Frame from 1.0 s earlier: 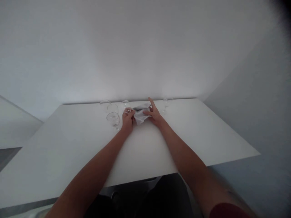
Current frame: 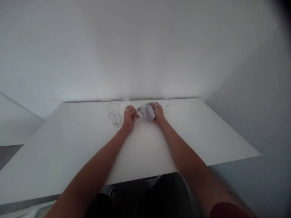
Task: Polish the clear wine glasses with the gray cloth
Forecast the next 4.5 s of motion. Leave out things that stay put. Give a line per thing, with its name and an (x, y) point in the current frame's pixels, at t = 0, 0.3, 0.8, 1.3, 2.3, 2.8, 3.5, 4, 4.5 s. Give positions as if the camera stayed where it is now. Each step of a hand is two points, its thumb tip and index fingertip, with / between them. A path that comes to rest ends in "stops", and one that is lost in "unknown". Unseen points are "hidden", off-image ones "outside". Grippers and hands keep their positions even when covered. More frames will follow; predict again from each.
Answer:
gray cloth: (148, 112) (149, 106) (144, 101) (146, 106) (149, 108) (146, 112) stops
clear wine glass: (139, 111) (136, 109) (141, 107) (142, 109) (145, 111) (143, 114) stops
left hand: (133, 105)/(132, 108) (135, 106)/(135, 103) (141, 109)/(136, 107) (141, 110)/(136, 106) (138, 107)/(143, 110) stops
right hand: (150, 102)/(153, 107) (154, 100)/(155, 106) (150, 103)/(153, 108) (150, 105)/(155, 108) (153, 102)/(148, 105) (150, 105)/(143, 107) (151, 105)/(144, 105) (152, 102)/(146, 108) (149, 105)/(146, 107)

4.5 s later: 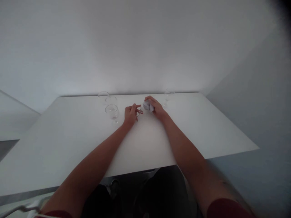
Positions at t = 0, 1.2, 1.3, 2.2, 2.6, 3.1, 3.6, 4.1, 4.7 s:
gray cloth: (148, 106) (146, 105) (146, 105) (149, 105) (146, 106) (146, 105) (147, 107) (150, 99) (154, 97)
clear wine glass: (144, 108) (143, 107) (142, 107) (145, 107) (142, 108) (142, 107) (144, 109) (146, 105) (143, 101)
left hand: (136, 102)/(141, 106) (133, 101)/(140, 104) (133, 102)/(140, 104) (135, 104)/(142, 105) (134, 103)/(141, 105) (135, 103)/(142, 105) (137, 103)/(142, 106) (147, 109)/(142, 104) (142, 106)/(139, 102)
right hand: (148, 99)/(146, 101) (149, 100)/(143, 99) (148, 101)/(143, 98) (153, 98)/(145, 95) (148, 100)/(143, 95) (151, 98)/(145, 94) (151, 98)/(144, 100) (159, 94)/(155, 97) (164, 95)/(161, 97)

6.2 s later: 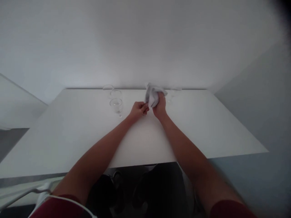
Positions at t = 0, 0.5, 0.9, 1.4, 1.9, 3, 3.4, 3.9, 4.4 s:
gray cloth: (153, 96) (152, 97) (151, 97) (153, 97) (156, 98) (152, 101) (152, 101) (147, 99) (150, 101)
right hand: (157, 91)/(153, 92) (155, 91)/(151, 93) (151, 93)/(153, 93) (153, 93)/(154, 92) (158, 91)/(154, 95) (151, 95)/(151, 95) (152, 96)/(152, 95) (143, 98)/(146, 99) (146, 99)/(148, 99)

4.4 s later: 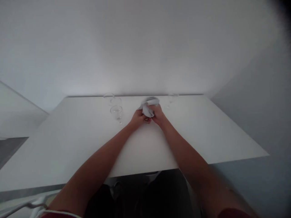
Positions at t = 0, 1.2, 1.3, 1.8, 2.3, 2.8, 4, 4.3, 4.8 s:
gray cloth: (149, 107) (148, 118) (149, 118) (149, 111) (151, 106) (149, 108) (154, 105) (159, 104) (161, 101)
clear wine glass: (149, 108) (146, 113) (147, 114) (146, 111) (146, 107) (144, 108) (143, 108) (147, 109) (141, 105)
left hand: (150, 116)/(150, 117) (149, 117)/(147, 109) (150, 117)/(148, 109) (153, 116)/(150, 107) (150, 110)/(146, 104) (145, 106)/(143, 104) (142, 103)/(139, 104) (146, 106)/(143, 105) (136, 101)/(134, 102)
right hand: (146, 106)/(147, 106) (144, 120)/(142, 118) (145, 121)/(143, 118) (148, 115)/(150, 115) (150, 109)/(152, 109) (148, 112)/(150, 112) (151, 99)/(151, 105) (155, 100)/(155, 105) (163, 100)/(163, 96)

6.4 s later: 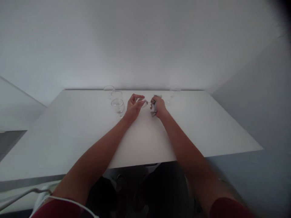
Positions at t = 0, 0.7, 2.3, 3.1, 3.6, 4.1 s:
gray cloth: (154, 107) (156, 100) (149, 100) (151, 101) (202, 93) (188, 93)
clear wine glass: (144, 102) (142, 103) (144, 98) (149, 100) (199, 97) (185, 97)
left hand: (145, 100)/(140, 99) (140, 98)/(136, 98) (141, 97)/(141, 90) (138, 97)/(143, 93) (143, 98)/(147, 104) (149, 101)/(142, 112)
right hand: (152, 99)/(155, 101) (152, 99)/(152, 103) (158, 91)/(145, 94) (145, 99)/(151, 94) (202, 88)/(208, 86) (186, 89)/(190, 87)

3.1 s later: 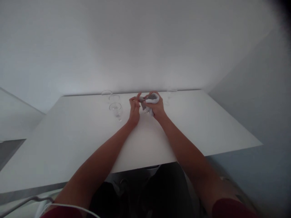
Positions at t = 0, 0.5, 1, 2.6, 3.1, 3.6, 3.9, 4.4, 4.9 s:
gray cloth: (149, 103) (198, 92) (184, 93) (137, 104) (113, 110) (152, 92) (158, 99) (148, 98) (150, 97)
clear wine glass: (147, 102) (195, 96) (182, 97) (182, 93) stops
clear wine glass: (116, 111) (116, 111) (116, 111) (116, 111) (115, 111) (146, 100) (155, 103) (142, 101) (142, 101)
left hand: (136, 100)/(141, 95) (141, 101)/(146, 106) (147, 103)/(141, 114) unknown
right hand: (143, 102)/(149, 96) (198, 87)/(203, 86) (183, 89)/(186, 87) (137, 100)/(140, 94) (105, 114)/(117, 100) (145, 90)/(148, 86) (157, 94)/(157, 91) (156, 92)/(151, 92) (150, 98)/(150, 91)

